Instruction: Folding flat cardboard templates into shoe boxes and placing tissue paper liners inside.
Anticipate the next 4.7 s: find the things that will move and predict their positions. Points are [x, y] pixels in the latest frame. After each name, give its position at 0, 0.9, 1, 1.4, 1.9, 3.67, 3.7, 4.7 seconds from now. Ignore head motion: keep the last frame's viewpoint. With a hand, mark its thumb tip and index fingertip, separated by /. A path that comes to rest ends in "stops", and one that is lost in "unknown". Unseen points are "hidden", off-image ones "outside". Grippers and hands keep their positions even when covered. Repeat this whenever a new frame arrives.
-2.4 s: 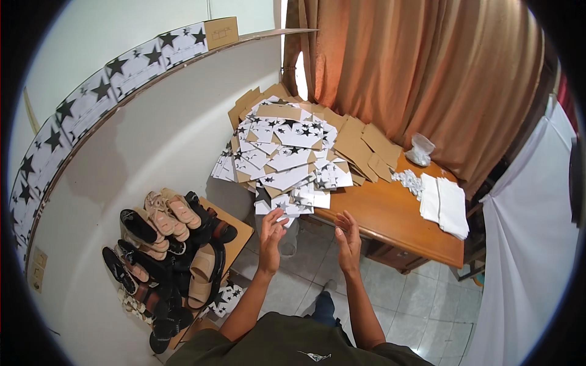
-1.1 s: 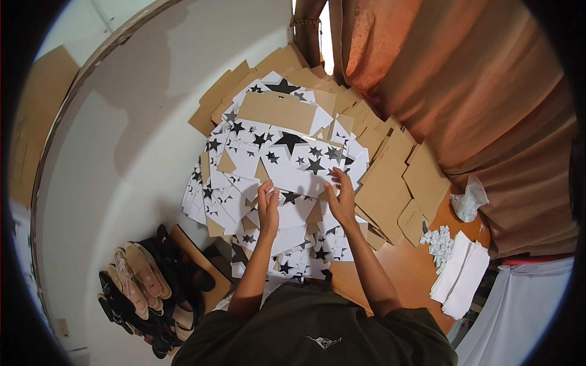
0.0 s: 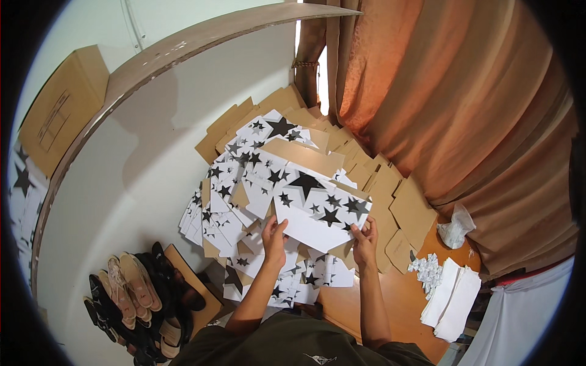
star-patterned cardboard shoe box: [311, 197] [429, 281] [428, 291] [430, 303] [429, 293] [436, 310] [433, 308] [425, 296]
left hand: [286, 220]/[278, 214] outside/[463, 351] outside/[467, 362] outside/[461, 356] [454, 354]/[444, 333] [478, 346]/[474, 331] [479, 344]/[473, 331] [481, 343]/[480, 330]
right hand: [352, 226]/[361, 215] outside outside outside [454, 360]/[455, 353] [494, 355]/[495, 351] [493, 357]/[495, 351] [475, 355]/[474, 342]

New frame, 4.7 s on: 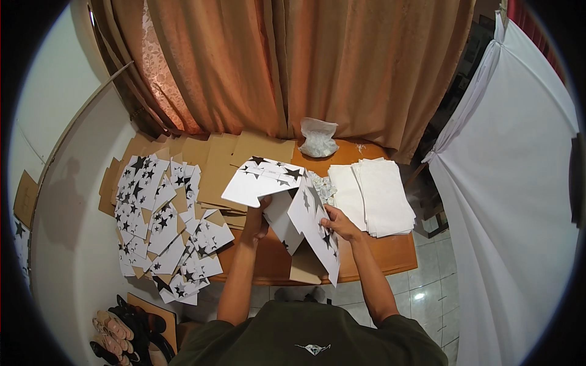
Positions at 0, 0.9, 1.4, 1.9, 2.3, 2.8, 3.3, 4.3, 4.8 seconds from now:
star-patterned cardboard shoe box: [293, 209] [306, 217] [303, 231] [303, 231] [305, 229] [304, 226] [303, 229] stops
left hand: [267, 197]/[271, 188] [296, 207]/[285, 200] [292, 225]/[283, 225] [297, 225]/[283, 220] [305, 227]/[278, 212] [309, 233]/[287, 207] [306, 237]/[290, 213] [301, 251]/[299, 235] [300, 246]/[294, 229]
right hand: [319, 220]/[313, 208] [332, 202]/[327, 200] [321, 224]/[315, 227] [317, 224]/[319, 216] [312, 229]/[316, 218] [310, 227]/[312, 213] [306, 230]/[309, 216] [310, 232]/[318, 223] [313, 242]/[318, 229]

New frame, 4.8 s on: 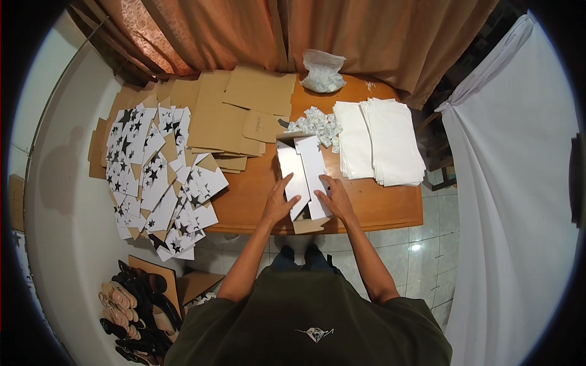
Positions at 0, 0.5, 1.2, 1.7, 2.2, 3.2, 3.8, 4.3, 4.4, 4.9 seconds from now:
star-patterned cardboard shoe box: [304, 181] [305, 178] [307, 177] [306, 177] [301, 174] [321, 161] [289, 143] [302, 147] [305, 146] [309, 148]
left hand: [299, 197]/[292, 176] [298, 225]/[301, 211] [300, 196]/[297, 189] [302, 195]/[292, 192] [300, 190]/[289, 185] [302, 134]/[297, 122] [279, 123]/[284, 115] [285, 129]/[294, 124] [287, 128]/[298, 123] [289, 134]/[301, 128]
right hand: [316, 193]/[322, 176] [317, 189]/[319, 176] [315, 201]/[311, 188] [316, 196]/[307, 186] [310, 197]/[306, 179] [330, 148]/[334, 131] [288, 127]/[301, 110] [303, 132]/[311, 127] [305, 130]/[313, 127] [308, 132]/[316, 128]

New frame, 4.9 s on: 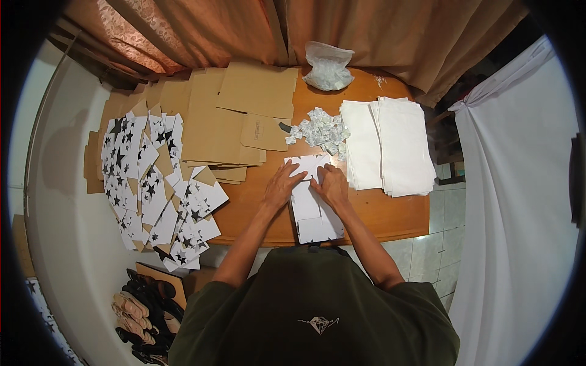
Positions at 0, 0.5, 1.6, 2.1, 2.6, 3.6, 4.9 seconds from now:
star-patterned cardboard shoe box: [314, 199] [312, 201] [309, 201] [325, 156] [316, 188] [310, 184] [301, 198]
left hand: [291, 181]/[305, 173] [296, 188]/[307, 177] [290, 182]/[281, 168] [294, 193]/[276, 157] [298, 225]/[276, 195] [275, 179]/[266, 168] [249, 194]/[250, 181]
right hand: [313, 181]/[322, 175] [312, 190]/[319, 168] [313, 189]/[332, 166] [364, 171]/[358, 153] [335, 218]/[345, 182] [342, 203]/[359, 192] [353, 197]/[348, 181]

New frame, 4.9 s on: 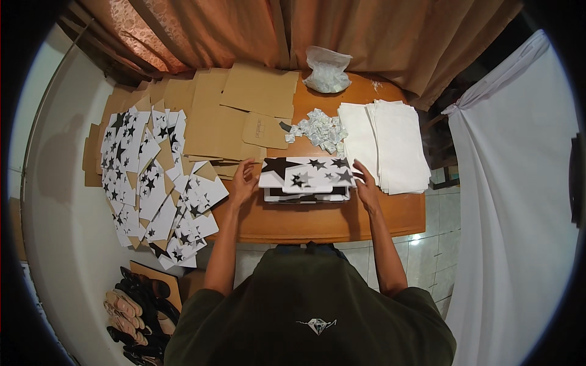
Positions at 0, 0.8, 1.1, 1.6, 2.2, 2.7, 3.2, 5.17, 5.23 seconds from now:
star-patterned cardboard shoe box: [307, 179] [304, 152] [304, 149] [306, 153] [306, 168] [309, 166] [289, 172] [283, 194] [266, 175]
left hand: [256, 174]/[257, 163] [266, 138]/[265, 138] [268, 134]/[264, 130] [272, 169]/[268, 163] [299, 202]/[298, 199] [300, 204]/[297, 201] [277, 213]/[272, 199] [331, 224]/[328, 211] [351, 220]/[347, 206]
right hand: [356, 179]/[351, 164] [340, 135]/[343, 133] [337, 128]/[339, 126] [343, 161]/[347, 154] [322, 201]/[324, 194] [324, 205]/[323, 198] [322, 197]/[327, 185] [362, 219]/[371, 201] [376, 217]/[387, 199]

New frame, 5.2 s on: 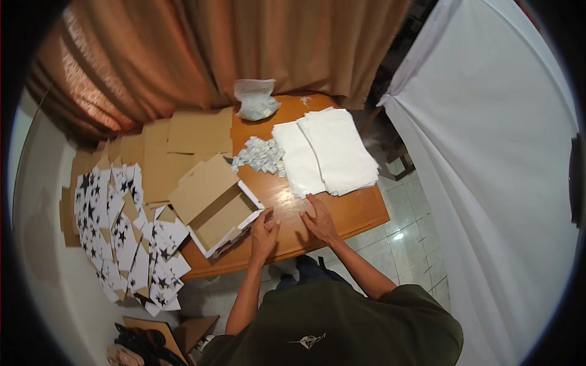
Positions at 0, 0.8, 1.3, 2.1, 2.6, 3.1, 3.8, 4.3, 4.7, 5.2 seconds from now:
white tissue paper sheet: [341, 151] [341, 151] [348, 148] [348, 147] [350, 148] [355, 154] [349, 163] [267, 223] [238, 242] [235, 227]
left hand: [277, 220]/[271, 209] [376, 149]/[369, 145] [363, 123]/[353, 120] [358, 123]/[350, 119] [368, 136]/[352, 126] [374, 132]/[363, 127] [374, 134]/[351, 109] [252, 256]/[251, 250] [167, 296]/[168, 295] [153, 273]/[154, 269]
right hand: [303, 213]/[309, 195] [399, 146]/[400, 139] [385, 122]/[387, 115] [379, 120]/[384, 113] [391, 121]/[391, 118] [398, 125]/[399, 123] [411, 132]/[409, 131] [340, 214]/[325, 201] [239, 283]/[233, 270] [217, 234]/[216, 225]

